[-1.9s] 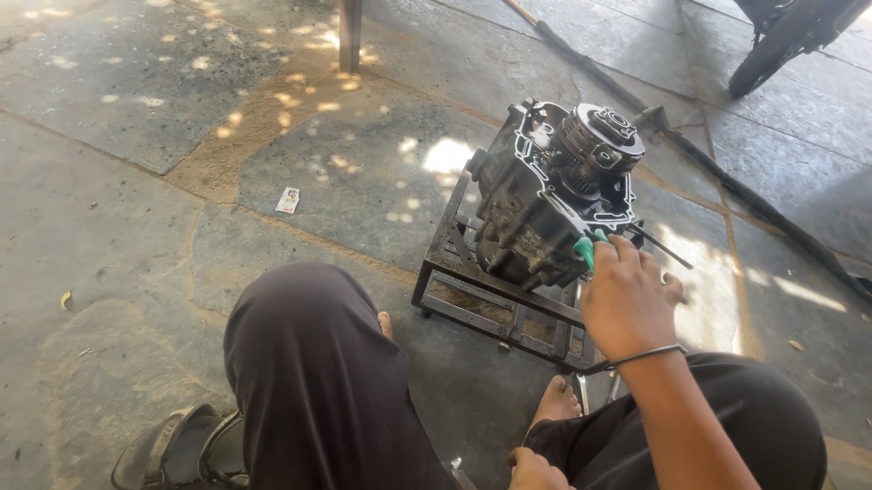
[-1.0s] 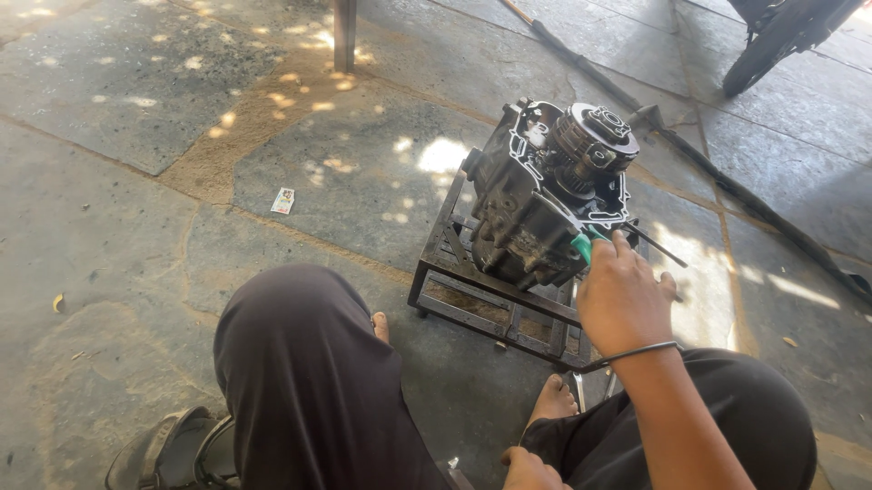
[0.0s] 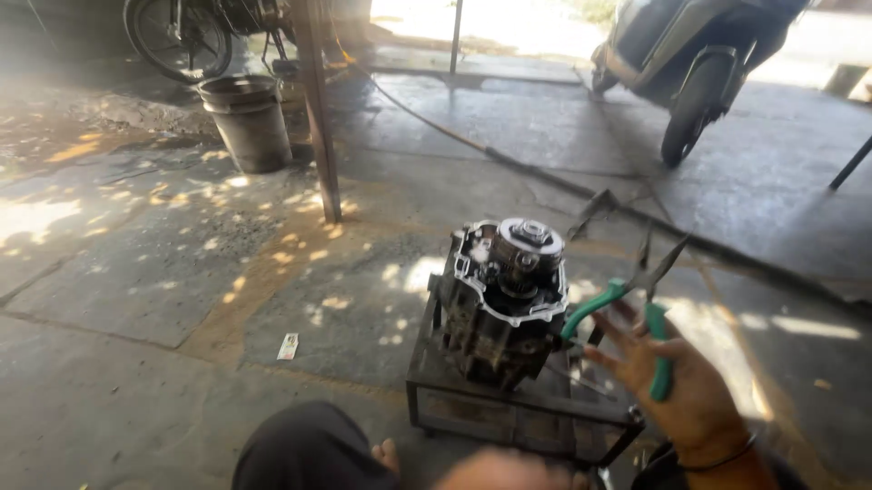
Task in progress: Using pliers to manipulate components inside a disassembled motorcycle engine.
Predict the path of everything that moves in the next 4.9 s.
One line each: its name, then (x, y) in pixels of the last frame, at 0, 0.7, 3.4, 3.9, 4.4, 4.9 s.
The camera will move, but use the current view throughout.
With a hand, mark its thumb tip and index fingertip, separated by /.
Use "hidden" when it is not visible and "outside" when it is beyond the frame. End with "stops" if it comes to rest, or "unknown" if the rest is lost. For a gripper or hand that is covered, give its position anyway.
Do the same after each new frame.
green-handled needle-nose pliers: (639, 291) (585, 314) hidden (578, 336) (602, 316) (597, 317)
right hand: (654, 336)/(642, 319) (599, 334)/(572, 329) unknown

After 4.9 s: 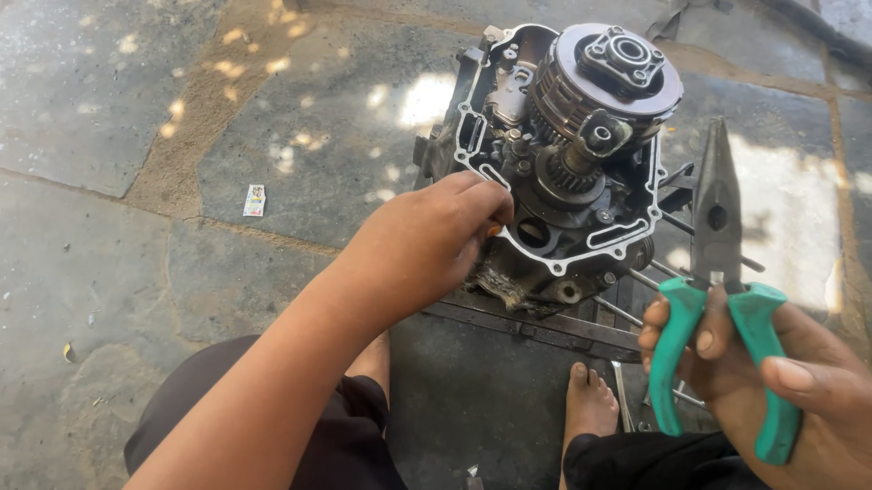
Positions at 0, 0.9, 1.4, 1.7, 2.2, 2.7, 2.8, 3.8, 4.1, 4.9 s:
green-handled needle-nose pliers: (718, 282) (596, 272) (549, 246) (555, 247) (558, 231) (543, 256) (593, 245) (569, 145) (553, 133) (542, 153)
left hand: (478, 235)/(498, 215) (501, 238)/(495, 215) (445, 196)/(437, 171) (422, 165)/(415, 155) (423, 169)/(417, 160) (434, 181)/(428, 177) (456, 190)/(445, 174) (581, 116)/(565, 125) (575, 108)/(558, 117) (531, 95)/(525, 90)
right hand: (759, 355)/(705, 340) (608, 369)/(627, 339) (550, 327)/(583, 303) (538, 329)/(570, 294) (530, 326)/(559, 287) (547, 339)/(567, 322) (617, 340)/(626, 315) (602, 68)/(566, 16) (596, 63)/outside (610, 45)/(565, 40)

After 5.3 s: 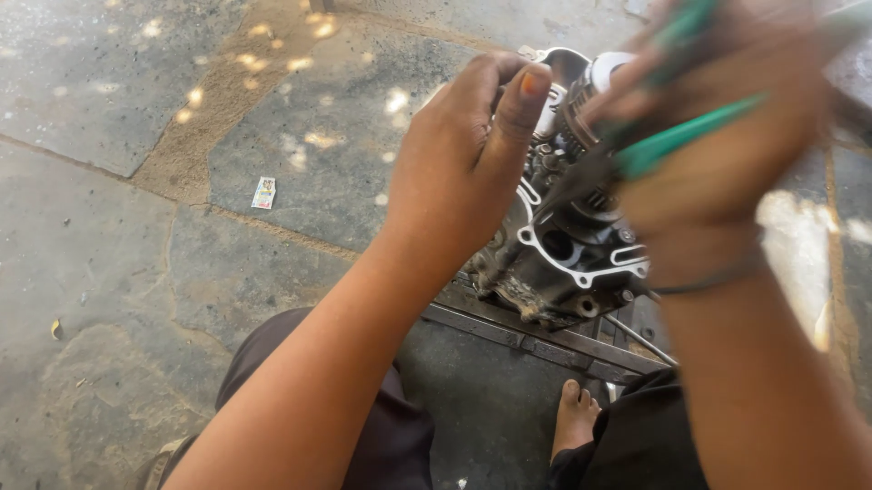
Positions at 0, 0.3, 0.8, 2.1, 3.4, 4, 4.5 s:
green-handled needle-nose pliers: (613, 155) (688, 130) (582, 159) (627, 152) (596, 179) (644, 160) (644, 178)
left hand: (542, 80)/(534, 68) (526, 68)/(515, 76) (507, 94)/(507, 72) (527, 243)/(518, 219) (547, 243)/(530, 235) (545, 241)/(534, 234) (539, 243)/(524, 230)
right hand: (691, 37)/(627, 67) (803, 5)/(678, 21) (719, 38)/(619, 74) (755, 69)/(684, 75) (640, 101)/(605, 70) (751, 69)/(703, 23) (725, 80)/(678, 47)

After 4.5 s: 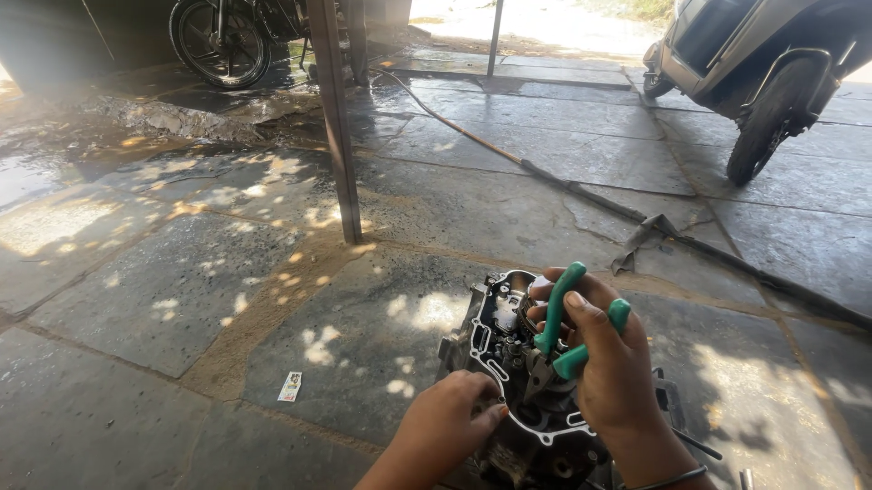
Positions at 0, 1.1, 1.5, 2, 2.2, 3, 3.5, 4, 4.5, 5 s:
green-handled needle-nose pliers: (552, 358) (524, 401) (525, 461) (539, 400) (530, 425) (550, 409) (631, 346) (625, 351) (615, 349) (604, 361)
left hand: (503, 414)/(493, 403) (520, 430)/(493, 418) (507, 480)/(489, 443) (390, 355)/(390, 292) (379, 357)/(386, 297) (416, 369)/(422, 314) (503, 413)/(499, 397) (505, 388)/(493, 389) (512, 399)/(494, 397) (508, 406)/(485, 401)
right hand: (576, 296)/(551, 275) (566, 400)/(561, 365) outside/(545, 435) (552, 466)/(557, 401) (546, 481)/(557, 419) (580, 460)/(595, 407) (667, 379)/(659, 368) (656, 377)/(648, 380) (645, 374)/(638, 377) (640, 374)/(628, 391)

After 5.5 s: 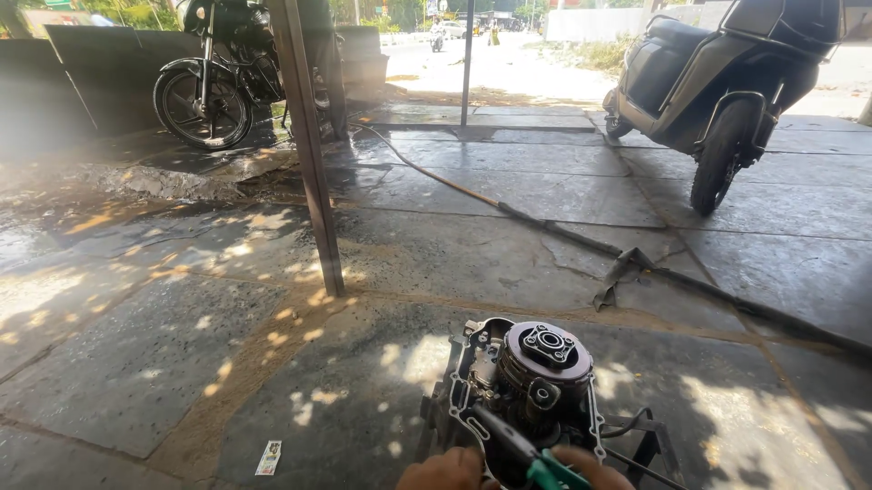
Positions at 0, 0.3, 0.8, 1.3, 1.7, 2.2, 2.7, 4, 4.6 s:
green-handled needle-nose pliers: (537, 463) (516, 468) (518, 437) (502, 468) (502, 468) (498, 488) (510, 468) (483, 428) (485, 425)
left hand: (492, 483)/(468, 470) (445, 437)/(431, 430) (441, 439)/(421, 421) (430, 419)/(396, 392) (433, 431)/(398, 391) outside/(493, 467) (517, 489)/(503, 480) (439, 457)/(420, 420) (440, 460)/(419, 423)
right hand: (560, 481)/(564, 439) outside/(518, 466) outside/(524, 453) outside/(519, 482) outside/(521, 472) outside (564, 427)/(546, 447) (521, 382)/(497, 363) (524, 372)/(503, 362)

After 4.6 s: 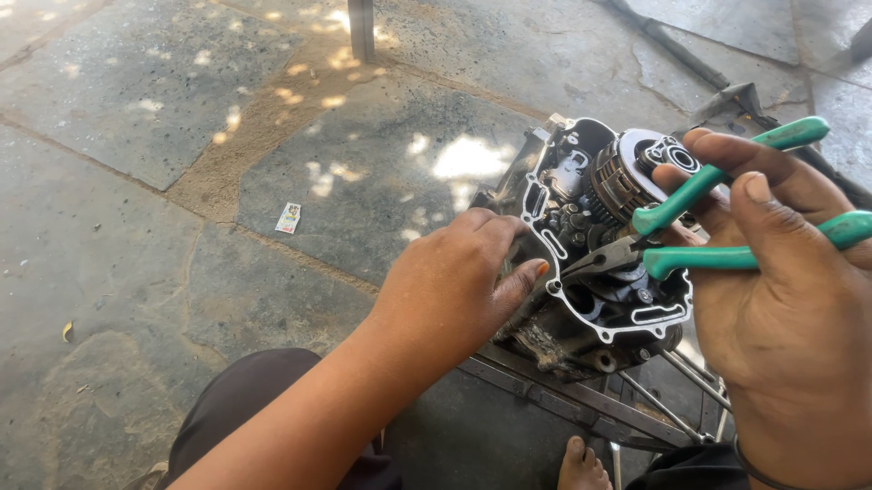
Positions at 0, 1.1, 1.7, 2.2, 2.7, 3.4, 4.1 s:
green-handled needle-nose pliers: (643, 244) (618, 234) (656, 251) (692, 237) (755, 224) (648, 220) (607, 239)
left hand: (541, 270)/(511, 224) (558, 276)/(520, 234) (743, 360)/(653, 168) (720, 348)/(676, 158) (725, 357)/(688, 144) (664, 294)/(657, 114) (585, 237)/(610, 155)
right hand: (754, 184)/(718, 163) (703, 161)/(689, 149) (697, 196)/(640, 174) (680, 191)/(646, 187) (788, 194)/(716, 184) (694, 163)/(661, 115) (655, 211)/(643, 155)

